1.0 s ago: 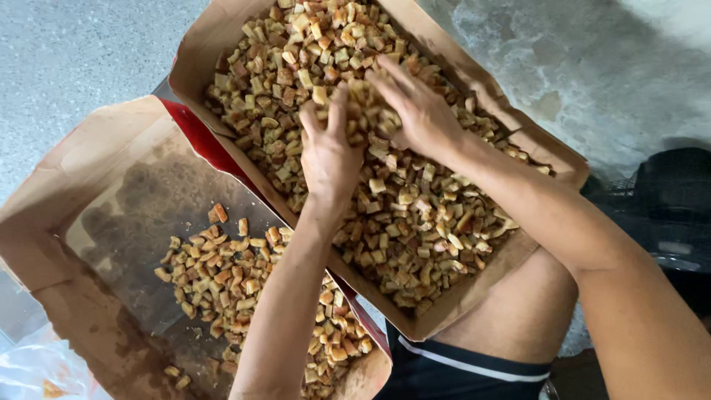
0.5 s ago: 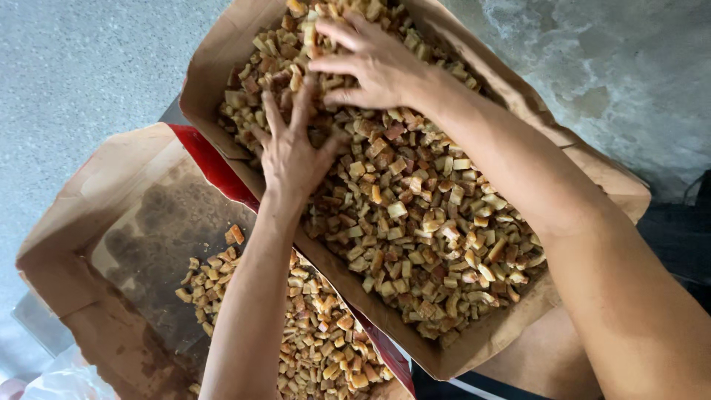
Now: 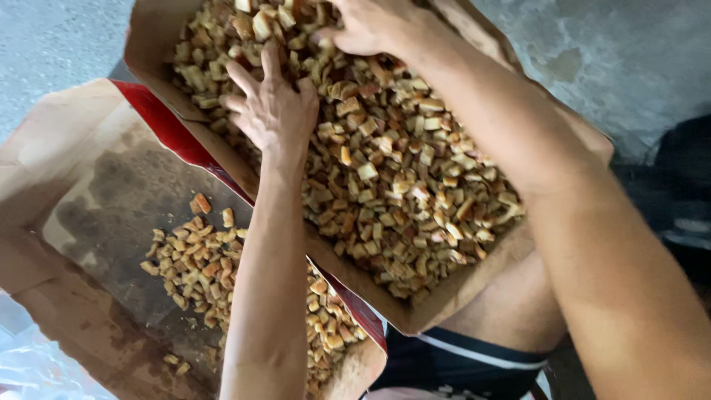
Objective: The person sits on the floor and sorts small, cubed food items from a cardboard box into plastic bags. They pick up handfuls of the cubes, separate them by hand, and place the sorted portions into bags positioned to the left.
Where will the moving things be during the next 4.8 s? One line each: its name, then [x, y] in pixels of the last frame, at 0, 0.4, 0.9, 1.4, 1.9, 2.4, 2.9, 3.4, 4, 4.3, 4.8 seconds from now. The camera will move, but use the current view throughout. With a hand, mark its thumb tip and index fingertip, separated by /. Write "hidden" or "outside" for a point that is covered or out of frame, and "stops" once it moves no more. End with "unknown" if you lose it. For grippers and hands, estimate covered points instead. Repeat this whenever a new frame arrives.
large heap of golden food cubes: [355, 139] [359, 148] [346, 170] [376, 178] [304, 227] stops
small handful of golden food cubes: [177, 363] [177, 363] [177, 363] [177, 363] [177, 363] [177, 363] [177, 363] [177, 363] [156, 340] [163, 335] [187, 348]
left hand: [300, 82]/[265, 40] [399, 191]/[378, 164] [418, 286]/[424, 272] [308, 184]/[306, 145] [190, 388]/[195, 377] [272, 394]/[253, 381] outside/[237, 391] outside/[225, 390] outside outside outside
right hand: [317, 34]/[330, 2] [432, 168]/[410, 120] [480, 275]/[469, 222] [374, 167]/[354, 134] [341, 255]/[335, 233] [281, 370]/[262, 363] [221, 340]/[212, 333] [196, 347]/[186, 341] [154, 338]/[152, 327] [163, 340]/[161, 325] [230, 349]/[228, 349]

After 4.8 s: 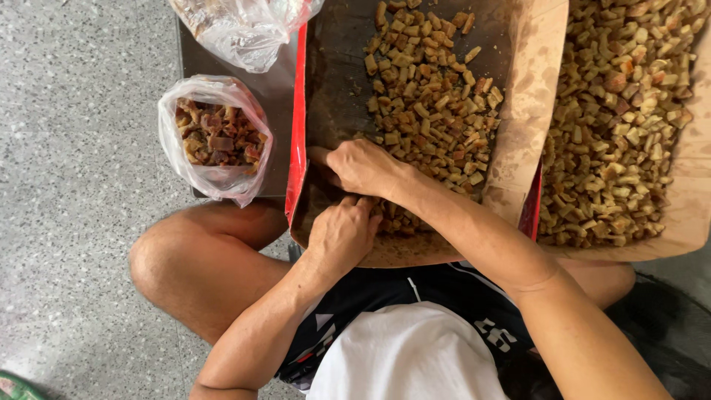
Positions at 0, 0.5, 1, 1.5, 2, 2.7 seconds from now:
small handful of golden food cubes: [338, 133] [354, 162] [449, 178] [456, 192] [656, 161] hidden
left hand: [377, 218]/[366, 211] [379, 204]/[370, 198] [369, 187]/[353, 176] [432, 197]/[432, 185] [386, 178]/[384, 167] [357, 176]/[364, 164]
right hand: [343, 169]/[344, 167] [339, 178]/[338, 166] [453, 163]/[428, 150] [469, 169]/[435, 160] [628, 157]/[637, 138] [425, 211]/[422, 199]

